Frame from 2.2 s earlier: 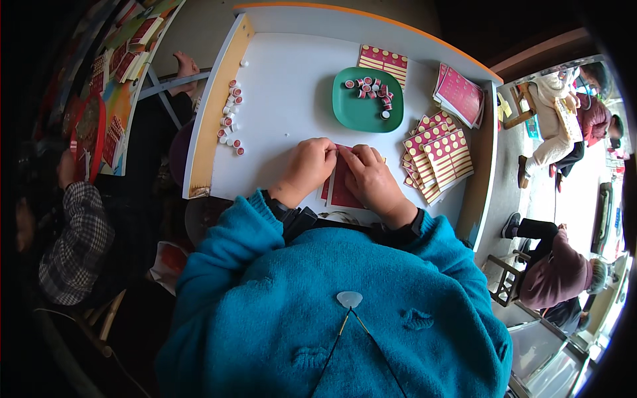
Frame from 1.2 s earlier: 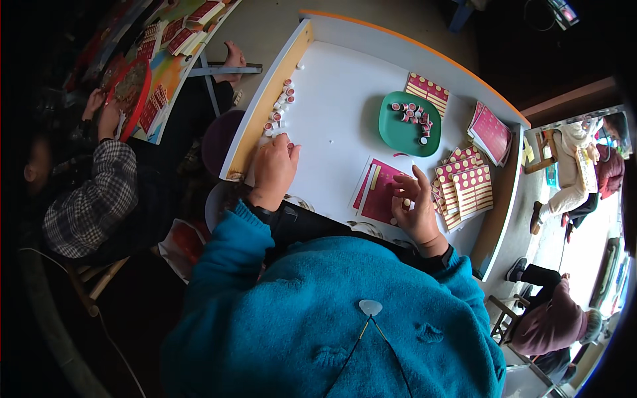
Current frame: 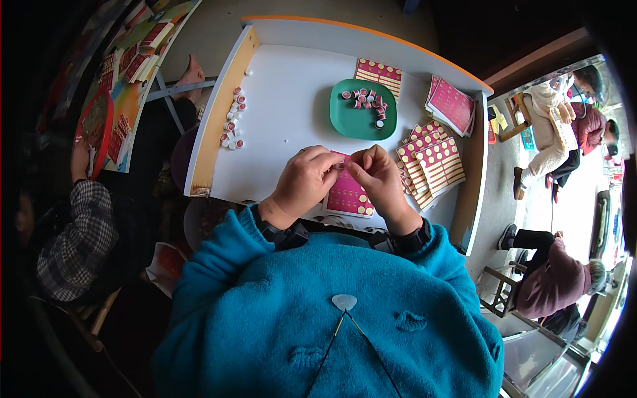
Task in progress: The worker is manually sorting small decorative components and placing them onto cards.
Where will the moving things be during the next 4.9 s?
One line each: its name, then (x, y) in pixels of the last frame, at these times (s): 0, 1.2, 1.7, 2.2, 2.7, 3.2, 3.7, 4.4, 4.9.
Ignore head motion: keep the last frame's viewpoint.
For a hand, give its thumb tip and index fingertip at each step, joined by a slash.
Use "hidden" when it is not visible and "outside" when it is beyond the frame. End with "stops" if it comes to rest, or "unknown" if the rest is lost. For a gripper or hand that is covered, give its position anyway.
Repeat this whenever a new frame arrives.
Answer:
small white cap with magenta label: (339, 166) (347, 173) (359, 111) stops
small white cap with magenta label: (240, 144) (240, 144) (237, 144) (283, 152) (329, 163) (334, 167) (337, 168) (338, 168) (340, 164)
left hand: (333, 166)/(339, 156) (350, 180)/(353, 163) (248, 145)/(241, 137) (312, 158)/(313, 148) (327, 167)/(332, 158) (329, 172)/(332, 162) (331, 173)/(333, 163) (335, 170)/(339, 161) (337, 158)/(333, 133)
right hand: (349, 165)/(363, 166) (353, 169)/(356, 166) (354, 127)/(374, 104) (348, 170)/(345, 147) (355, 187)/(362, 180) (341, 170)/(360, 170) (348, 168)/(357, 169) (348, 171)/(354, 169) (338, 171)/(350, 167)

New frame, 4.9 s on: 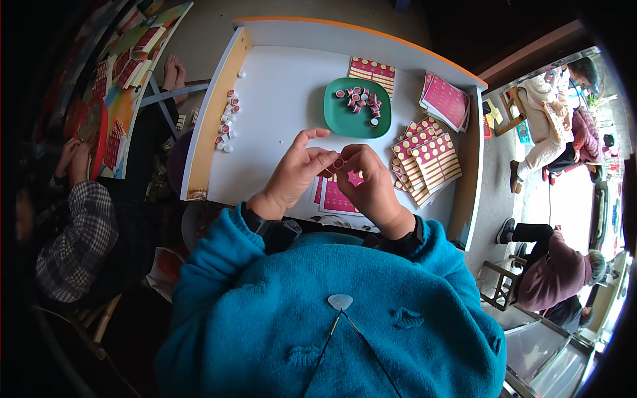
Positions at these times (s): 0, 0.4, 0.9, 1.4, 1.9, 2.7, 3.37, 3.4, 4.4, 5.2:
small white cap with magenta label: (338, 163) (334, 171) (361, 121) stops
magenta sticker strip: hidden hidden hidden hidden hidden (358, 162) (338, 134) (337, 135) (336, 170) (337, 173)
left hand: (335, 158)/(330, 133) (334, 170)/(334, 141) (252, 139)/(239, 132) (229, 139)/(227, 135) (314, 165)/(320, 156) (330, 166)/(335, 147) (336, 178)/(339, 166) (335, 177)/(338, 165) (323, 174)/(327, 166) (327, 174)/(331, 165)
right hand: (337, 170)/(349, 166) (330, 184)/(343, 170) (347, 133)/(366, 112) (356, 170)/(358, 152) (350, 172)/(346, 157) (358, 170)/(370, 155) (343, 177)/(351, 138) (342, 177)/(350, 140) (340, 172)/(359, 170) (340, 177)/(349, 174)

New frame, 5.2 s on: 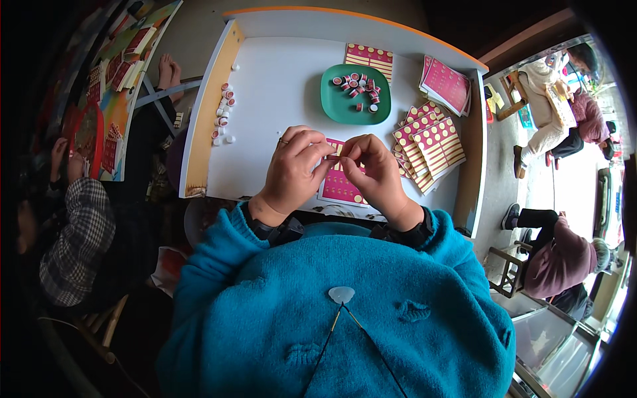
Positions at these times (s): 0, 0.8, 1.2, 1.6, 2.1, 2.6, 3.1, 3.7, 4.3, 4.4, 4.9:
small white cap with magenta label: (331, 157) (339, 148) (330, 142) (338, 127) hidden hidden hidden hidden hidden hidden hidden
left hand: (327, 160)/(329, 150) (325, 155)/(321, 145) (335, 146)/(333, 138) (344, 133)/(347, 120) (250, 137)/(243, 126) (325, 150)/(321, 143) (332, 157)/(332, 148) (335, 149)/(334, 141) (335, 153)/(337, 144) (334, 152)/(337, 144) (340, 159)/(338, 149)
right hand: (340, 163)/(348, 159) (334, 160)/(343, 143) (340, 159)/(342, 138) (351, 154)/(355, 137) (355, 155)/(357, 144) (358, 159)/(358, 145) (352, 177)/(356, 164) (350, 149)/(372, 149) (344, 150)/(368, 148) (344, 150)/(366, 149) (353, 148)/(360, 149)

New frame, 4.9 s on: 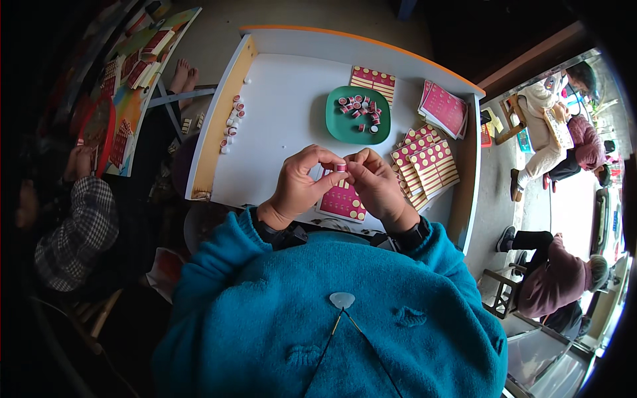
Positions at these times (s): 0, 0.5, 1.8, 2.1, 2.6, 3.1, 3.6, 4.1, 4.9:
small white cap with magenta label: (340, 167) (343, 170) (357, 121) stops
left hand: (340, 176)/(338, 166) (336, 172)/(341, 164) (211, 324)/(220, 233) (202, 378)/(209, 326) outside/(200, 379) outside/(159, 386) (252, 120)/(238, 96) (272, 145)/(246, 122) (304, 160)/(300, 132)
right hand: (352, 165)/(358, 167) (351, 172)/(360, 169) (355, 151)/(376, 123) (354, 169)/(369, 141) (348, 176)/(355, 151) (347, 180)/(353, 156) (353, 179)/(357, 159) (356, 180)/(359, 162) (362, 183)/(361, 167)

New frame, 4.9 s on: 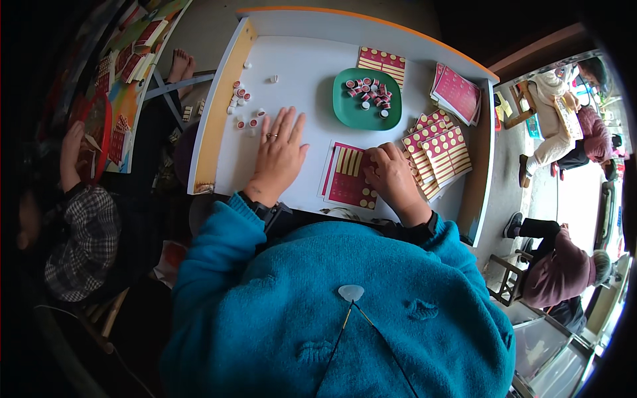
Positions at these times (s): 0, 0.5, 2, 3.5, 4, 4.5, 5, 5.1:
small white cap with magenta label: hidden hidden (348, 155) (358, 152) (351, 151) (358, 147) (352, 163) (350, 165)
left hand: (309, 146)/(304, 116) (332, 154)/(334, 128) (346, 159)/(345, 151) (352, 157)/(353, 146) (344, 152)/(351, 142) (353, 151)/(351, 126) (351, 152)/(351, 127) (346, 153)/(344, 130)
right hand: (370, 169)/(369, 152) (369, 170)/(368, 152) (368, 169)/(367, 157) (364, 152)/(370, 152) (359, 156)/(369, 153) (356, 155)/(368, 151) (343, 169)/(358, 158) (344, 170)/(356, 157)

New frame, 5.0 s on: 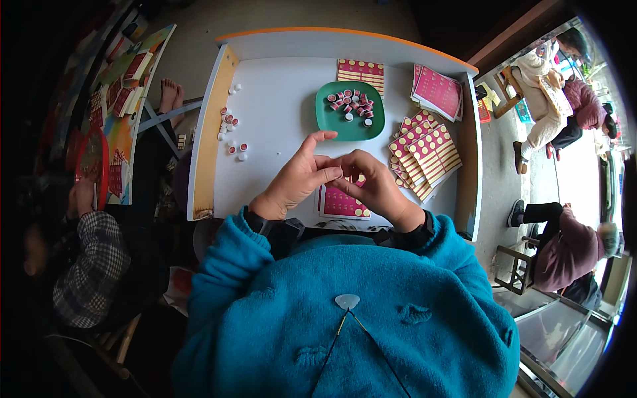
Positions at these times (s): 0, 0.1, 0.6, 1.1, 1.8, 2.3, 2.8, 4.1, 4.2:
magenta and yellow sticker sheet: (344, 194) (344, 194) (344, 190) (342, 159) (327, 182) (326, 193) (338, 191) stops
small white cap with magenta label: (340, 175) (339, 178) (362, 117) stops
left hand: (339, 165)/(337, 140) (335, 166)/(331, 144) (317, 159)/(314, 148) (321, 160)/(323, 151) (321, 150)/(323, 139) (328, 165)/(328, 159) (315, 167)/(312, 169) (322, 164)/(316, 163) (322, 164)/(316, 163)
right hand: (334, 182)/(347, 170) (335, 183)/(346, 168) (344, 181)/(346, 157) (363, 159)/(360, 148) (343, 151)/(343, 152) (343, 159)/(344, 155) (357, 164)/(357, 164) (344, 182)/(340, 169) (343, 182)/(339, 169)

